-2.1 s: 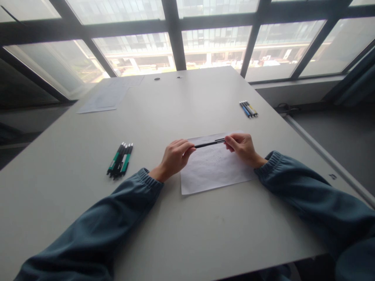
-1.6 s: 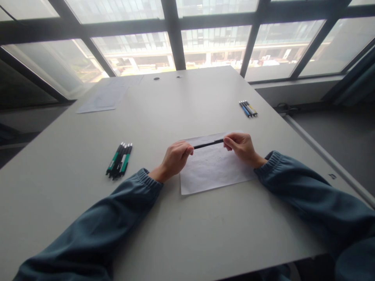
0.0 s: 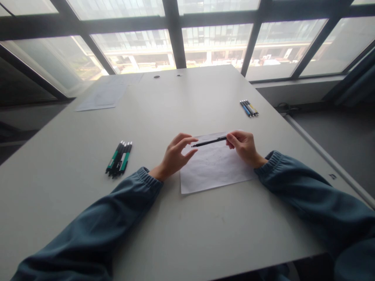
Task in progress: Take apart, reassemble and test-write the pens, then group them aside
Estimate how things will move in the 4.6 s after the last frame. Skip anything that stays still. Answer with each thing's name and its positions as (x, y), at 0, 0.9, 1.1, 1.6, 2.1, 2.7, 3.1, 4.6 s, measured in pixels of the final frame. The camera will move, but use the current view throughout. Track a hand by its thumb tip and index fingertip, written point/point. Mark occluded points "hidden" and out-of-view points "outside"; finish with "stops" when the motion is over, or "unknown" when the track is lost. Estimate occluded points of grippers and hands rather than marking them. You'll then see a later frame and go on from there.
black pen barrel: (212, 141) (210, 141) (210, 143) (211, 140) (215, 141) (226, 132) (221, 127) (213, 142)
thin ink refill: hidden hidden hidden hidden hidden (201, 138) (201, 141) (209, 149)
left hand: (198, 150)/(198, 142) (193, 145)/(195, 141) (194, 146)/(196, 143) (198, 149)/(196, 139) (197, 149)/(200, 145) (191, 143)/(193, 143) (193, 145)/(195, 145) (199, 152)/(203, 151)
right hand: (227, 134)/(228, 144) (224, 140)/(223, 137) (222, 142)/(221, 138) (223, 139)/(222, 138) (225, 138)/(224, 137) (239, 129)/(237, 129) (231, 130)/(231, 128) (215, 151)/(215, 152)

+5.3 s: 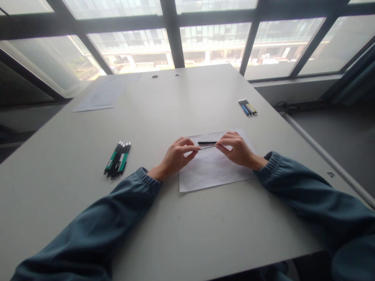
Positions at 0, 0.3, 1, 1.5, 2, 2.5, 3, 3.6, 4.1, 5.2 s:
small metal spring: hidden hidden (196, 154) (196, 154) (196, 154) (196, 154) (196, 154) (197, 153) (197, 153) (195, 145)
left hand: (196, 151)/(202, 150) (195, 150)/(199, 149) (193, 147)/(198, 145) (192, 147)/(194, 147) (186, 138)/(190, 142) (187, 139)/(190, 144) (194, 147)/(194, 148) (197, 152)/(196, 153) (197, 152)/(196, 153) (194, 145)/(193, 146)
right hand: (217, 146)/(217, 150) (218, 145)/(218, 149) (220, 146)/(220, 149) (220, 143)/(220, 148) (223, 139)/(222, 144) (226, 136)/(222, 140) (222, 139)/(220, 140) (220, 146)/(219, 149) (219, 146)/(219, 150) (220, 143)/(220, 146)

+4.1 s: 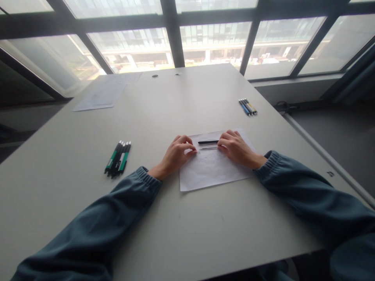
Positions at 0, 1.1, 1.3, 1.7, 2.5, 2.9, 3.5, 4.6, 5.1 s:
thin ink refill: (211, 148) (209, 144) (209, 144) (209, 143) (207, 145) (207, 145) (206, 148) (211, 138) (209, 141)
small metal spring: (197, 152) (195, 145) (195, 145) (195, 144) (197, 144) hidden hidden hidden hidden
left hand: (197, 151)/(196, 152) (194, 144)/(193, 145) (194, 144)/(193, 145) (194, 144)/(193, 145) (196, 146)/(195, 145) (196, 147)/(195, 146) (198, 149)/(199, 147) (190, 147)/(194, 145) (194, 145)/(193, 144)

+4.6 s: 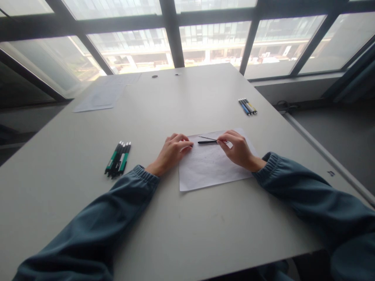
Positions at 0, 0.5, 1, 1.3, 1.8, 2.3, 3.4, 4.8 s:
thin ink refill: (210, 138) (209, 141) (207, 145) (205, 146) (205, 146) (206, 150) (204, 148) (197, 141)
left hand: (190, 147)/(194, 146) (194, 145)/(193, 144) (196, 147)/(195, 145) (196, 148)/(196, 146) (197, 150)/(198, 148) (200, 152)/(201, 151) (197, 149)/(196, 152) (191, 144)/(190, 146)
right hand: (220, 141)/(218, 144) (219, 142)/(217, 146) (217, 145)/(215, 147) (216, 145)/(215, 148) (216, 147)/(214, 150) (214, 150)/(214, 155) (218, 143)/(216, 142) (222, 138)/(219, 138)

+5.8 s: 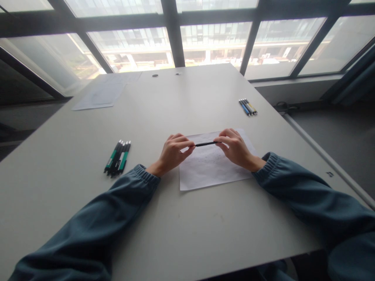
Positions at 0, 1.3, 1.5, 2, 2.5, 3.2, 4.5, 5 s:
left hand: (194, 146)/(194, 148) (196, 146)/(193, 145) (196, 146)/(193, 145) (196, 147)/(193, 145) (197, 148)/(194, 146) (196, 147)/(192, 136) (196, 146)/(193, 145) (197, 148)/(193, 135)

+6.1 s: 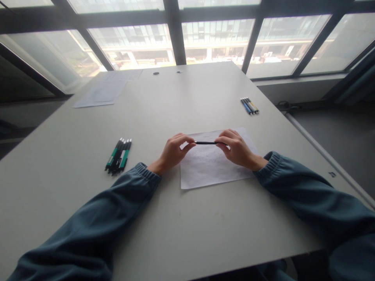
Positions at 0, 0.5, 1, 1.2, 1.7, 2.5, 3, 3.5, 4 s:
black pen barrel: (210, 143) (210, 143) (210, 144) (210, 144) (210, 143) (210, 144) (211, 143) (212, 141) (231, 135)
small silver pen tip: (195, 142) (193, 143) (193, 144) (194, 144) (195, 144) (195, 144) (196, 145) (195, 143) (222, 151)
left hand: (196, 144)/(194, 144) (198, 149)/(195, 133) (193, 141)/(190, 151) (195, 142)/(190, 150) (196, 146)/(195, 146) (196, 143)/(191, 151) (198, 147)/(196, 147) (197, 146)/(195, 146) (186, 141)/(194, 146)
right hand: (217, 144)/(215, 145) (218, 143)/(215, 145) (217, 144)/(215, 145) (217, 144)/(214, 145) (218, 144)/(214, 145) (217, 144)/(215, 145) (217, 144)/(216, 145) (217, 141)/(218, 140) (240, 116)/(237, 124)

